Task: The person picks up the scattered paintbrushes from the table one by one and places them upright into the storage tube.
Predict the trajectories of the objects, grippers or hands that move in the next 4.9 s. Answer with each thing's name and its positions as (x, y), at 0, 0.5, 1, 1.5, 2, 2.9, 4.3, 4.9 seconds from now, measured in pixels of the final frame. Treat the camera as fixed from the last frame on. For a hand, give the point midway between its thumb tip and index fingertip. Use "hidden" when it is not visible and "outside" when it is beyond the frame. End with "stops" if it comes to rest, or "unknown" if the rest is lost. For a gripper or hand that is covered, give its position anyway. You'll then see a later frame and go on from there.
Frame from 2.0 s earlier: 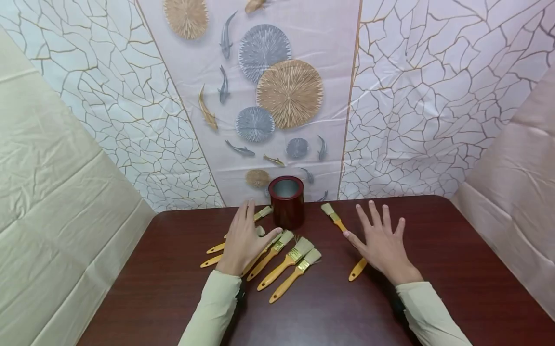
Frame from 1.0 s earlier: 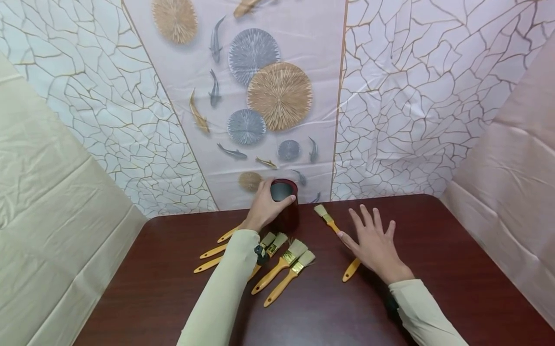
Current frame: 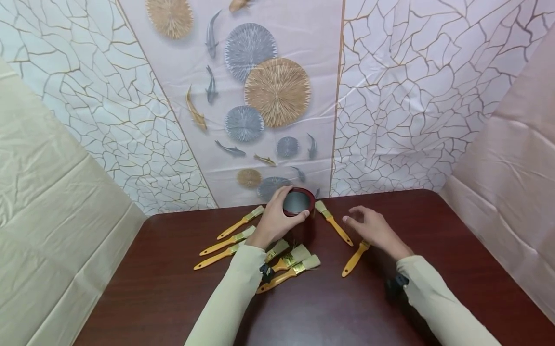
yellow-handled paintbrush: (334, 223) (334, 223) (330, 226) (326, 230) (328, 221) (316, 167) (299, 206) (300, 205)
right hand: (350, 215) (338, 219) (331, 222) (328, 225) (329, 213) (320, 152) (308, 185) (352, 199)

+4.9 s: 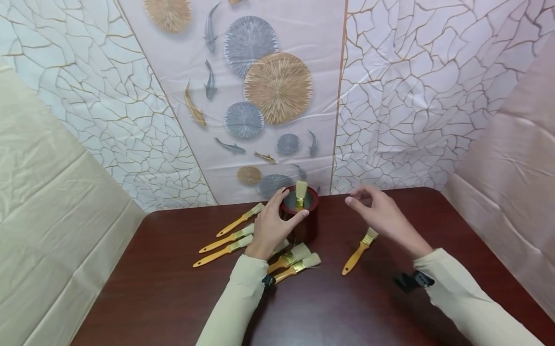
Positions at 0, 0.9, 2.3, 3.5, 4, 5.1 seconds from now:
yellow-handled paintbrush: (360, 251) (360, 248) (356, 224) (321, 170) (317, 181) (313, 203)
right hand: (353, 197) (371, 247) (360, 211) (326, 158) (323, 168) (321, 187)

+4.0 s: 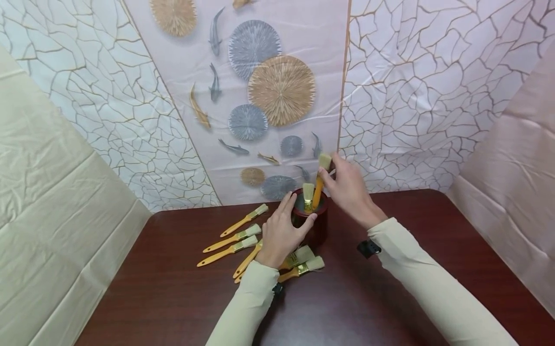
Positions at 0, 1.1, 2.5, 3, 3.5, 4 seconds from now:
dark red storage tube: (311, 217) (310, 215) (326, 221) stops
yellow-handled paintbrush: (320, 183) (315, 204) (332, 210) stops
left hand: (311, 203) (311, 203) (286, 199) (250, 211) (254, 216) (257, 220)
right hand: (326, 169) (324, 188) (329, 204) (332, 206) stops

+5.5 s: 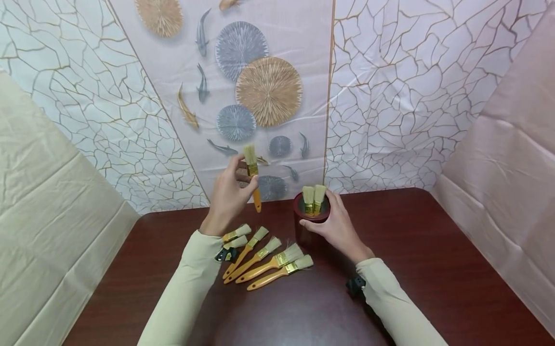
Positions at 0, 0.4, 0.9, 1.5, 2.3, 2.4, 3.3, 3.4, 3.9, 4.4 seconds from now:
yellow-handled paintbrush: (254, 179) (266, 168) (291, 179) (301, 196) (306, 207) stops
left hand: (261, 167) (272, 154) (293, 163) (304, 183) (308, 192) (308, 193) (274, 189) (267, 191) (251, 219) (250, 247)

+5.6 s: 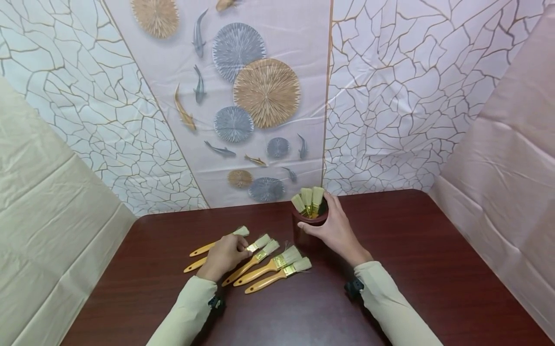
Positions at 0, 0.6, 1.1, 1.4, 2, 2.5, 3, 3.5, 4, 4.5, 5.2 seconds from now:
yellow-handled paintbrush: (245, 254) (246, 250) (255, 228) (268, 207) (296, 185) (313, 191) (316, 206) stops
yellow-handled paintbrush: (200, 262) (200, 262) (200, 262) (200, 262) (200, 262) (200, 262) (200, 262) (200, 262) (200, 262) (200, 262) (209, 256)
left hand: (255, 251) (259, 245) (268, 221) (279, 197) (304, 172) (320, 174) (329, 191) (327, 186) (302, 192) (250, 222) (228, 247)

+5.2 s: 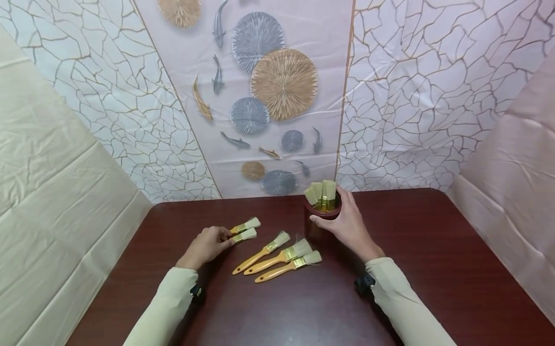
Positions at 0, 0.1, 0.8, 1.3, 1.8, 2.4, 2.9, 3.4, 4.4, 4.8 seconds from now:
yellow-handled paintbrush: (226, 243) (227, 243) (231, 244) (234, 241) (250, 224) (281, 184) (314, 168) (323, 187) (325, 203) (323, 206)
left hand: (240, 239) (240, 239) (243, 243) (246, 238) (260, 215) (289, 173) (317, 155) (328, 171) (332, 187) (310, 183)

